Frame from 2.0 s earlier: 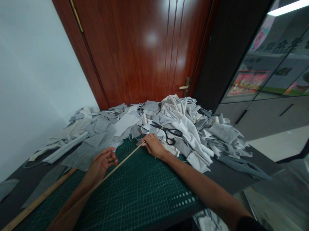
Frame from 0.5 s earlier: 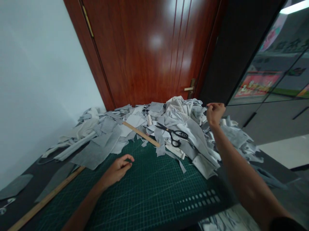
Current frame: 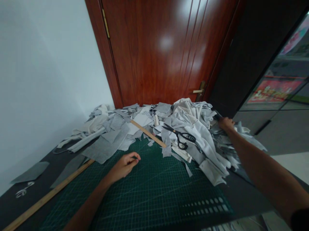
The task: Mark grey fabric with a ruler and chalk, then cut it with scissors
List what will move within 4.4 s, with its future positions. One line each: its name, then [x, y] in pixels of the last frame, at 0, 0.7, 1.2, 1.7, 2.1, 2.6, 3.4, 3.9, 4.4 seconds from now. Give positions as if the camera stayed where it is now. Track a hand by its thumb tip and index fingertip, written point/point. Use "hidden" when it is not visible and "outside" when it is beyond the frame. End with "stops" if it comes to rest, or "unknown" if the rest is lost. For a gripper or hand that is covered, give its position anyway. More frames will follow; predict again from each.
large grey fabric piece: [219, 117] [170, 124] [151, 151] [147, 152] [144, 156] [137, 131] [144, 184] [145, 182] [145, 187]
left hand: [142, 159]/[140, 161] [140, 158]/[140, 148] [141, 156]/[138, 142] [131, 147]/[132, 146] [114, 136]/[111, 139] [105, 101]/[102, 104] [139, 166]/[142, 165] [142, 165]/[144, 153] [134, 156]/[135, 147]
right hand: [220, 116]/[217, 118] [175, 104]/[175, 98] [153, 144]/[151, 144] [162, 141]/[162, 142] [170, 118]/[170, 115] [184, 105]/[184, 103] [156, 165]/[152, 160] [161, 147]/[158, 146] [155, 140]/[158, 138]

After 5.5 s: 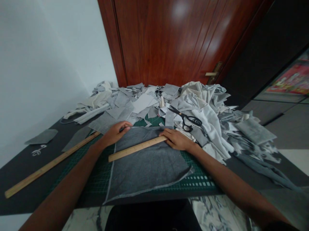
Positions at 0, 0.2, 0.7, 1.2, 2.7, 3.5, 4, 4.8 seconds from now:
short wooden ruler: [139, 148] [144, 132] [150, 135] [150, 135] [146, 136] [138, 137] stops
left hand: [130, 126]/[130, 127] [124, 123]/[125, 124] [142, 138]/[145, 133] [141, 136]/[144, 132] [136, 136]/[138, 134] [135, 136]/[138, 133] [138, 135]/[139, 133] [138, 135]/[140, 134]
right hand: [165, 139]/[159, 137] [167, 135]/[162, 130] [167, 135]/[163, 131] [165, 134]/[163, 130] [174, 132]/[170, 129] [171, 126]/[169, 122] [176, 121]/[175, 118] [169, 124]/[163, 124]

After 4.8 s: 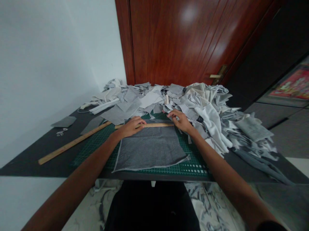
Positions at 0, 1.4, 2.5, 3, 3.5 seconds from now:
right hand: [172, 118]/[166, 118] [163, 109]/[161, 112] [150, 115]/[151, 121] [148, 117]/[148, 119] [149, 120]/[151, 122]

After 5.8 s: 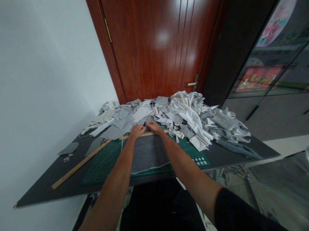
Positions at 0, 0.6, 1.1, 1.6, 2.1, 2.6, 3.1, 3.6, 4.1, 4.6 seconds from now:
pink tailor's chalk: [147, 124] [147, 122] [147, 119] [146, 122] [147, 121] [147, 121] [147, 124] [149, 128] [148, 129] [154, 128]

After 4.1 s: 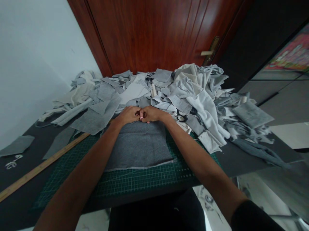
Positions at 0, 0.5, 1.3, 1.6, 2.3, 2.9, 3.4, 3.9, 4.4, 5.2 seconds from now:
pink tailor's chalk: [141, 119] [149, 117] [163, 116] [158, 116] [145, 116] [142, 116] [142, 112] [143, 109] [136, 119] [136, 119]
left hand: [140, 116]/[139, 117] [143, 114]/[139, 117] [143, 114]/[140, 117] [143, 114]/[140, 117] [135, 123]/[139, 117] [134, 123]/[137, 118] [134, 123]/[137, 119] [134, 123]/[137, 119] [133, 122]/[135, 120] [132, 120]/[135, 119]
right hand: [142, 120]/[143, 121] [151, 120]/[151, 119] [164, 119]/[164, 115] [164, 118]/[164, 113] [146, 118]/[146, 118] [140, 117]/[144, 117] [139, 113]/[144, 113] [139, 109]/[145, 110] [135, 119]/[137, 120] [137, 121]/[137, 121]

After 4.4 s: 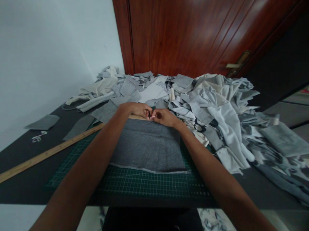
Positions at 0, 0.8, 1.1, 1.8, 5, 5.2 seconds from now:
pink tailor's chalk: [152, 118] [152, 118] [160, 119] [166, 118] [168, 108] [169, 110]
left hand: [148, 120]/[150, 119] [147, 119]/[150, 118] [146, 119]/[150, 117] [147, 120]/[150, 117] [154, 116]/[152, 115] [149, 117]/[148, 119]
right hand: [152, 118]/[153, 119] [152, 120]/[152, 120] [161, 121]/[161, 122] [167, 122]/[167, 122] [163, 106]/[169, 109] [164, 110]/[170, 110]

